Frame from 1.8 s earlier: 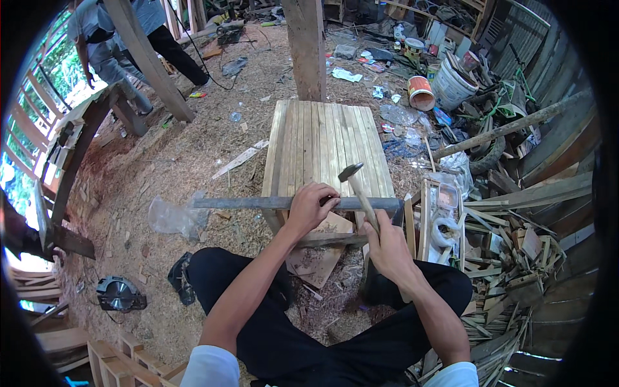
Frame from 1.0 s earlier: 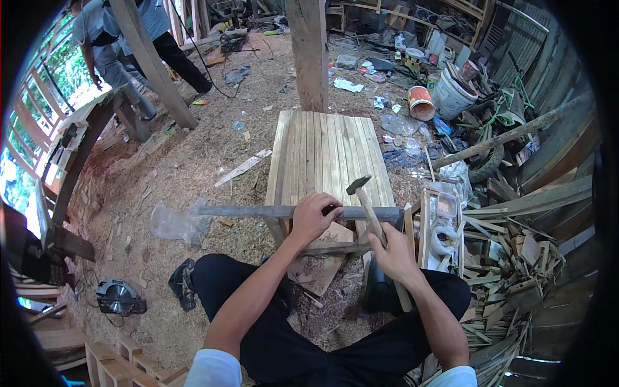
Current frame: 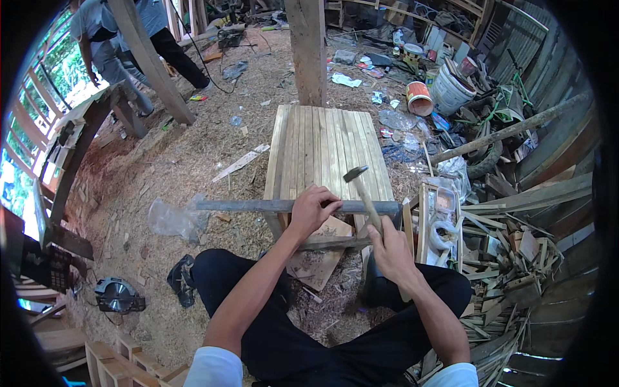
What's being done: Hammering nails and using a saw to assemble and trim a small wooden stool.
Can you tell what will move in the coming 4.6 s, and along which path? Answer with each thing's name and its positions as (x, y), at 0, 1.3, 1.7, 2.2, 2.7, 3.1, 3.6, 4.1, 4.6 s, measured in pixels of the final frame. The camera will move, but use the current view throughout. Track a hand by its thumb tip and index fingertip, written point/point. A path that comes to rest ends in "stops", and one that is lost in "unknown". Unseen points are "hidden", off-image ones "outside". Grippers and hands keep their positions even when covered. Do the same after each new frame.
hammer with wooden handle: (368, 201) (365, 214) (362, 219) (367, 205) (361, 215) (364, 215) (367, 217) (368, 220) (365, 210)
left hand: (341, 204)/(336, 202) (340, 203)/(336, 200) (339, 205)/(334, 200) (341, 204)/(335, 203) (341, 205)/(335, 203) (341, 205)/(335, 202) (337, 196)/(340, 182) (346, 192)/(347, 183) (342, 208)/(338, 204)
right hand: (371, 230)/(379, 231) (368, 229)/(364, 236) (368, 238)/(374, 235) (370, 232)/(376, 233) (367, 232)/(376, 234) (368, 238)/(377, 232) (368, 232)/(370, 244) (367, 233)/(368, 245) (368, 231)/(377, 236)

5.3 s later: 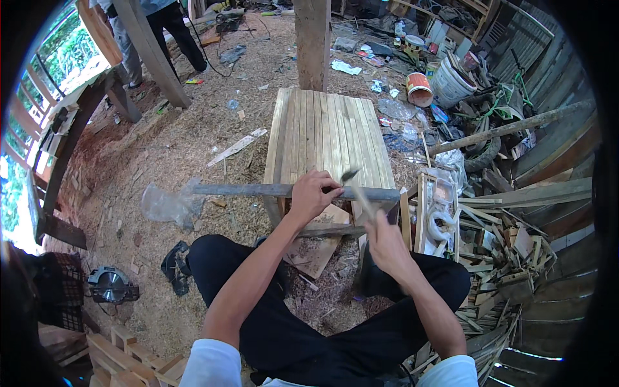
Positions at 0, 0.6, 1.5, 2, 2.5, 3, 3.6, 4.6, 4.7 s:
hammer with wooden handle: (364, 200) (374, 192) (371, 191) (367, 200) (373, 192) (368, 195) (376, 199) (362, 204) (377, 189)

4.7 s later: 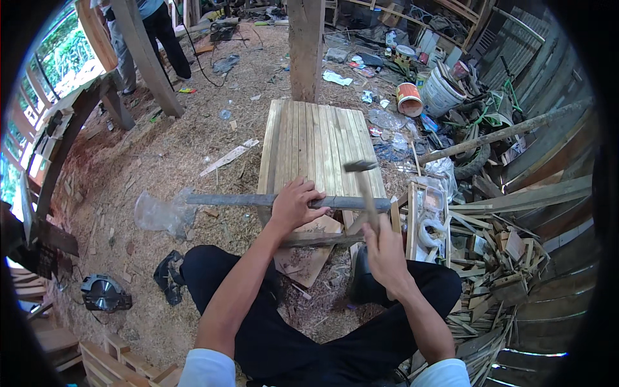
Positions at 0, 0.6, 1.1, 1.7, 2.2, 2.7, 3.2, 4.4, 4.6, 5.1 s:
hammer with wooden handle: (368, 198) (359, 207) (365, 197) (360, 210) (366, 198) (363, 205) (352, 212) (398, 211) (373, 215) (360, 216)
right hand: (362, 231)/(370, 235) (362, 228)/(371, 233) (364, 229)/(369, 225) (360, 229)/(369, 232) (362, 231)/(369, 226) (360, 229)/(368, 230) (357, 234)/(364, 229) (392, 221)/(389, 217) (372, 238)/(372, 228) (359, 244)/(360, 243)

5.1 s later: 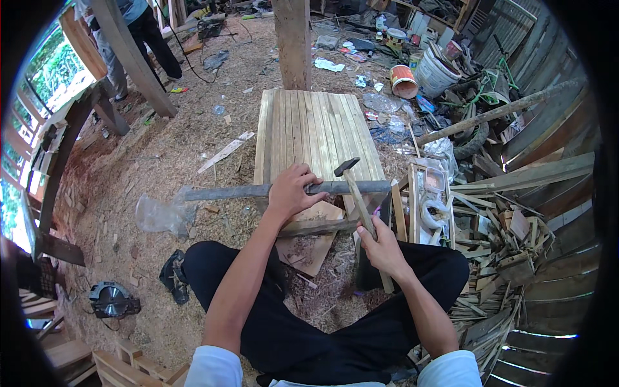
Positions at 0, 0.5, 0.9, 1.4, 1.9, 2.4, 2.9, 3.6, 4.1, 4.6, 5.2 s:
hammer with wooden handle: (360, 200) (358, 201) (359, 193) (358, 198) (358, 207) (357, 205) (357, 206) (358, 190) (362, 187) (362, 204) (347, 204)
left hand: (326, 196)/(316, 185) (321, 185)/(316, 179) (309, 169)/(299, 151) (309, 170)/(299, 150) (313, 177)/(312, 159) (315, 200)/(322, 194) (315, 171)/(313, 162) (307, 161)/(292, 146) (306, 162)/(291, 146) (315, 195)/(315, 176) (303, 167)/(292, 147)

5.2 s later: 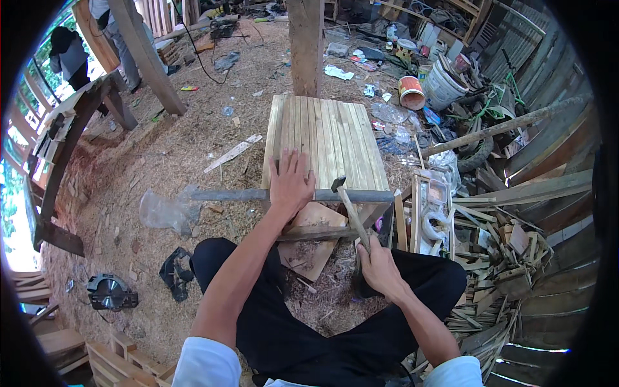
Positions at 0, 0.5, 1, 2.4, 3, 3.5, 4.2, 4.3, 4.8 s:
hammer with wooden handle: (352, 212) (363, 197) (381, 196) (365, 210) (365, 205) (357, 214) (356, 212) (355, 211) (363, 198)
right hand: (362, 242)/(366, 240) (369, 242)/(375, 243) (374, 238)/(380, 233) (363, 235)/(367, 237) (368, 242)/(372, 244) (365, 247)/(371, 245) (364, 245)/(371, 243) (363, 244)/(371, 242) (369, 241)/(376, 242)

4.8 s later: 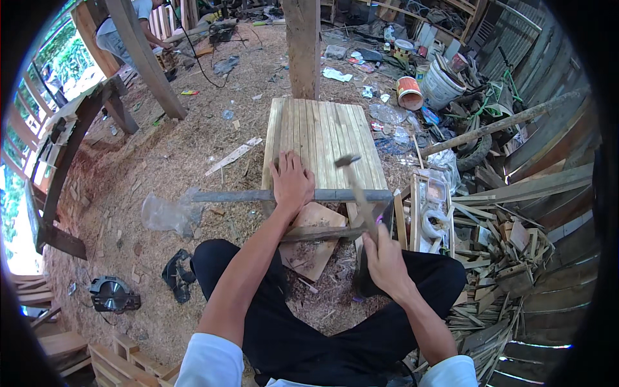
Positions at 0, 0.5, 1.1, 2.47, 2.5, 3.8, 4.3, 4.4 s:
hammer with wooden handle: (361, 196) (384, 192) (352, 212) (370, 208) (370, 209) (366, 193) (367, 205) (358, 211)
left hand: (306, 170)/(294, 155) (305, 171)/(294, 155) (306, 170)/(294, 153) (319, 181)/(308, 159) (322, 186)/(312, 160) (315, 167)/(298, 152) unknown

